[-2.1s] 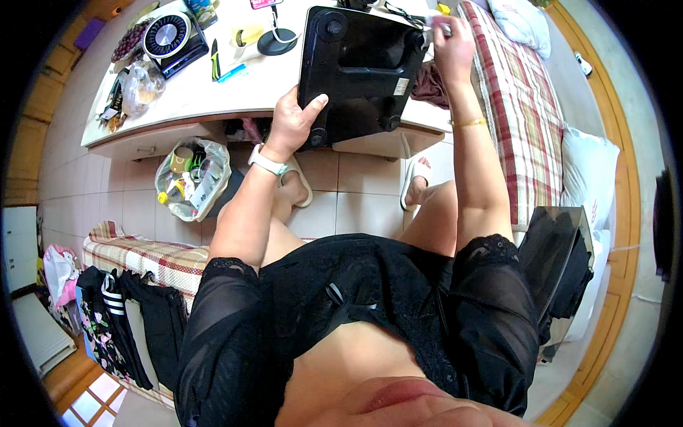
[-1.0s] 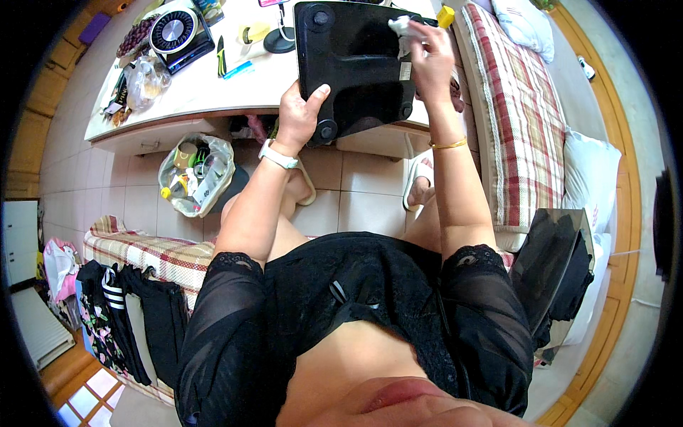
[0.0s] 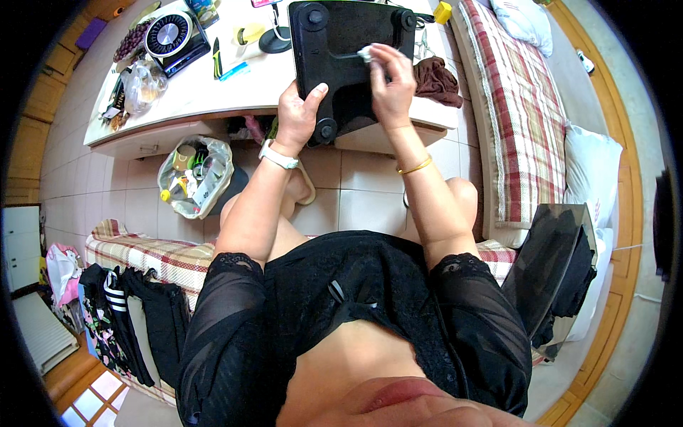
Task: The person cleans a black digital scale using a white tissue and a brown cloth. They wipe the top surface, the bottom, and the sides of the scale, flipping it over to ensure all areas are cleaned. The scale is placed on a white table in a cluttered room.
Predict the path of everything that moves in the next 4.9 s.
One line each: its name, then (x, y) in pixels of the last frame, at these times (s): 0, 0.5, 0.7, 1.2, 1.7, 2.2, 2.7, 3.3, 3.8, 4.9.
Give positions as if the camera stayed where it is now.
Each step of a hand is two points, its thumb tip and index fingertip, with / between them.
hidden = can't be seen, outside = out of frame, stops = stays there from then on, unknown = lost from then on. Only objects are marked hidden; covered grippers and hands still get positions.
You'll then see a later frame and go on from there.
black digital scale: (353, 68) (343, 63) (341, 60) (336, 64) (345, 67) (367, 81) (372, 82) (370, 84) (356, 68) (349, 69)
white tissue: (366, 53) (388, 49) (324, 60) (378, 57) (331, 68) (321, 36) (322, 15) (327, 32) (405, 53) (390, 55)
left hand: (326, 85)/(324, 71) (317, 79)/(318, 69) (311, 79)/(314, 70) (310, 80)/(313, 72) (315, 81)/(319, 74) (340, 93)/(337, 76) (347, 92)/(343, 80) (346, 94)/(341, 79) (326, 80)/(331, 76) (312, 73)/(321, 72)
right hand: (375, 61)/(374, 53) (391, 60)/(388, 50) (331, 91)/(322, 69) (362, 85)/(375, 60) (346, 98)/(330, 72) (333, 73)/(315, 47) (315, 48)/(314, 15) (334, 59)/(320, 48) (401, 68)/(405, 53) (398, 70)/(395, 62)

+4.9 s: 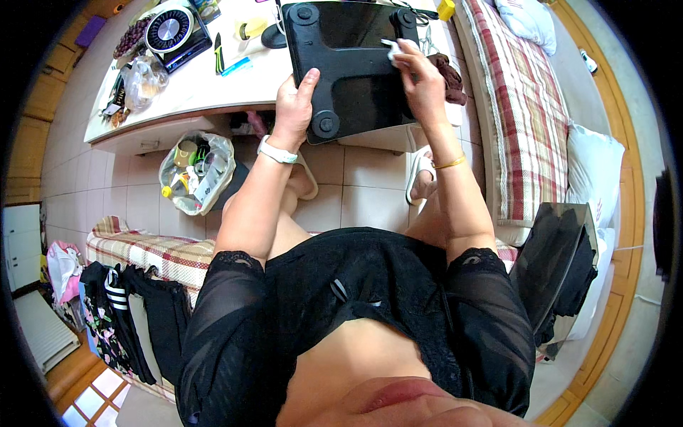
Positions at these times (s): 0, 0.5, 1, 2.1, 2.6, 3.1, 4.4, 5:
black digital scale: (353, 64) (365, 67) (352, 56) (342, 48) (347, 54) (355, 55) (354, 55) (354, 49)
white tissue: (394, 51) (432, 19) (398, 39) (362, 69) (337, 80) (340, 83) (352, 125) (354, 142)
left hand: (315, 69)/(324, 67) (316, 70)/(327, 69) (300, 65)/(316, 61) (297, 62)/(311, 59) (299, 64)/(315, 65) (308, 64)/(322, 63) (308, 65)/(318, 59) (313, 57)/(327, 51)
right hand: (402, 66)/(399, 58) (432, 20)/(434, 14) (391, 63)/(393, 40) (354, 95)/(357, 74) (354, 104)/(336, 90) (353, 81)/(350, 75) (364, 130)/(356, 125) (369, 156)/(359, 147)

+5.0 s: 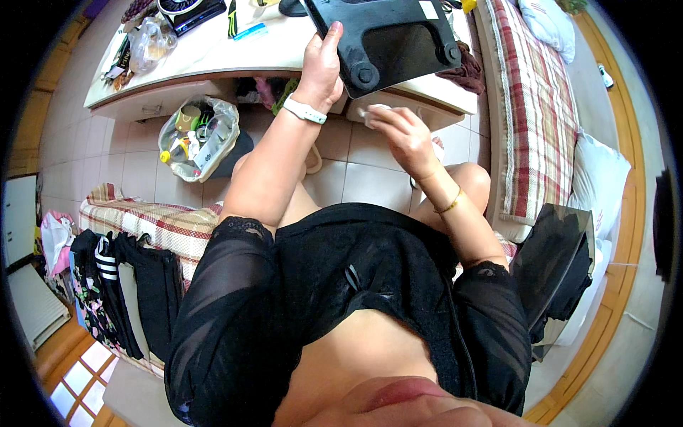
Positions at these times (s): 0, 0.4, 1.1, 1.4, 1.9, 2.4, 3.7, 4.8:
black digital scale: (382, 21) (391, 18) (383, 14) (362, 18) (361, 19) (363, 21) (404, 37) (400, 45)
white tissue: (371, 114) (420, 102) (476, 75) (400, 57) (418, 55) (453, 67) (473, 46) (484, 45)
left hand: (338, 24)/(353, 21) (367, 34)/(372, 24) (383, 49)/(398, 51) (371, 45)/(382, 46) (370, 47)/(381, 47) (368, 44)/(379, 46) (382, 79)/(393, 76) (376, 83)/(384, 77)
right hand: (385, 130)/(375, 120) (447, 74)/(425, 72) (501, 68)/(488, 65) (400, 75)/(400, 66) (416, 73)/(416, 63) (458, 73)/(460, 68) (475, 37)/(476, 41) (479, 40)/(480, 33)

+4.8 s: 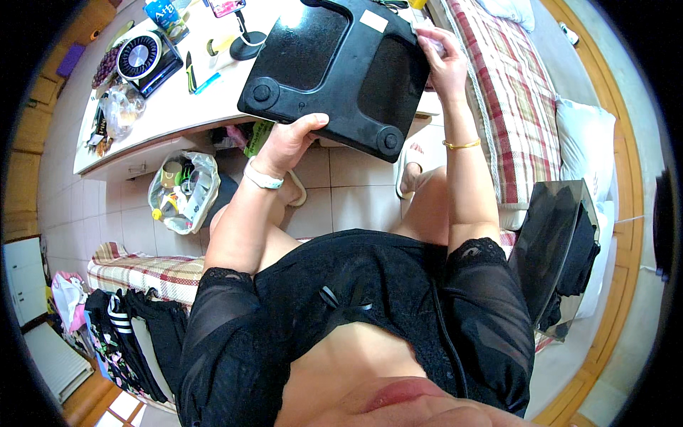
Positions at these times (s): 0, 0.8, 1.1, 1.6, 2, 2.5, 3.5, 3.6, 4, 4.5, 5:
black digital scale: (341, 69) (344, 77) (338, 73) (347, 56) (368, 68) (350, 57) (357, 70) (357, 71) (376, 91) (366, 83) (370, 88)
white tissue: (428, 43) (413, 38) (413, 53) (424, 77) (445, 48) (418, 65) (337, 55) (343, 48) (347, 24) (318, 58) (352, 13)
left hand: (324, 116)/(331, 107) (323, 115)/(332, 107) (288, 77)/(308, 75) (291, 88)/(298, 72) (310, 105)/(317, 84) (290, 101)/(298, 82) (325, 104)/(325, 82) (327, 106)/(328, 84) (343, 117)/(347, 92) (338, 116)/(340, 89) (338, 115)/(341, 88)
right hand: (421, 38)/(421, 31) (416, 37)/(416, 31) (417, 53)/(411, 61) (428, 81)/(418, 80) (449, 52)/(438, 54) (422, 65)/(412, 63) (346, 55)/(341, 41) (346, 54)/(341, 37) (354, 43)/(338, 35) (341, 74)/(320, 66) (373, 28)/(356, 13)

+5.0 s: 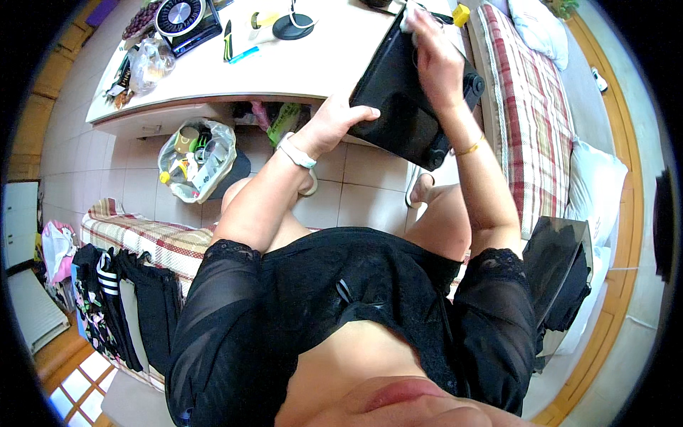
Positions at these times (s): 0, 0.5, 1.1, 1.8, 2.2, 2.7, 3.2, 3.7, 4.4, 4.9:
black digital scale: (412, 94) (401, 81) (396, 63) (400, 61) (400, 69) (397, 67) (377, 52) (378, 52) (382, 50) (311, 43)
white tissue: (410, 18) (399, 42) (363, 92) (359, 84) (352, 110) (345, 160) (396, 87) (411, 79) (469, 91) (433, 84)
left hand: (377, 112)/(383, 87) (369, 98)/(375, 81) (350, 73)/(358, 68) (327, 60)/(360, 68) (333, 58)/(373, 68) (355, 70)/(371, 74) (338, 63)/(353, 65) (341, 65)/(357, 67) (327, 66)/(344, 60) (232, 52)/(255, 35)
right hand: (427, 37)/(414, 19) (413, 69)/(399, 50) (379, 109)/(365, 101) (372, 106)/(355, 93) (383, 131)/(365, 125) (371, 170)/(359, 167) (388, 120)/(387, 91) (415, 93)/(406, 80) (466, 99)/(461, 89) (440, 80)/(436, 75)

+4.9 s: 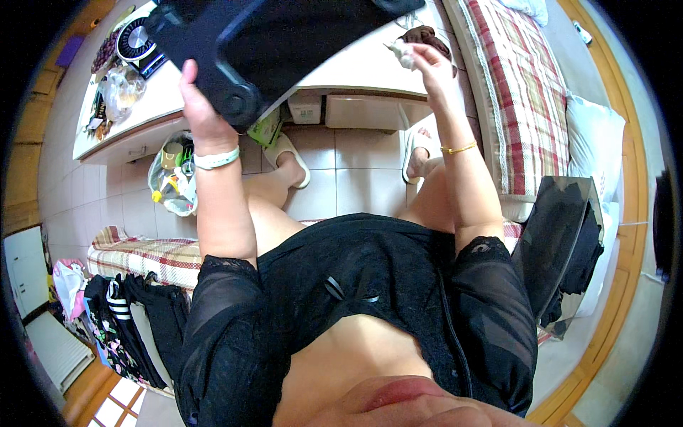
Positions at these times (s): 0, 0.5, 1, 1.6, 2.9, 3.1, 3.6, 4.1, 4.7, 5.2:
black digital scale: (267, 37) (155, 61) (154, 64) (148, 80) (134, 109) (144, 90) (241, 39) (305, 26) (399, 60) (379, 66)
white tissue: (402, 53) (270, 84) (309, 58) (372, 23) hidden hidden (186, 159) stops
brown cloth: (427, 42) (427, 42) (427, 42) (427, 42) (427, 42) (427, 42) (423, 49) (431, 30) (423, 140) (411, 124)
left hand: (188, 65)/(209, 42) (129, 103)/(145, 76) (124, 107)/(139, 81) (118, 120)/(130, 93) (114, 133)/(126, 104) (121, 123)/(134, 94) (180, 74)/(198, 52) (274, 49)/(287, 42) (350, 112)/(370, 66) (338, 104)/(364, 61)
right hand: (412, 49)/(408, 45) (283, 88)/(277, 84) (316, 60)/(313, 60) (380, 13)/(380, 14) (170, 161)/(166, 155) (187, 162)/(182, 158) (437, 55)/(454, 51) (451, 17)/(464, 7) (452, 40)/(411, 49) (439, 78)/(415, 73)

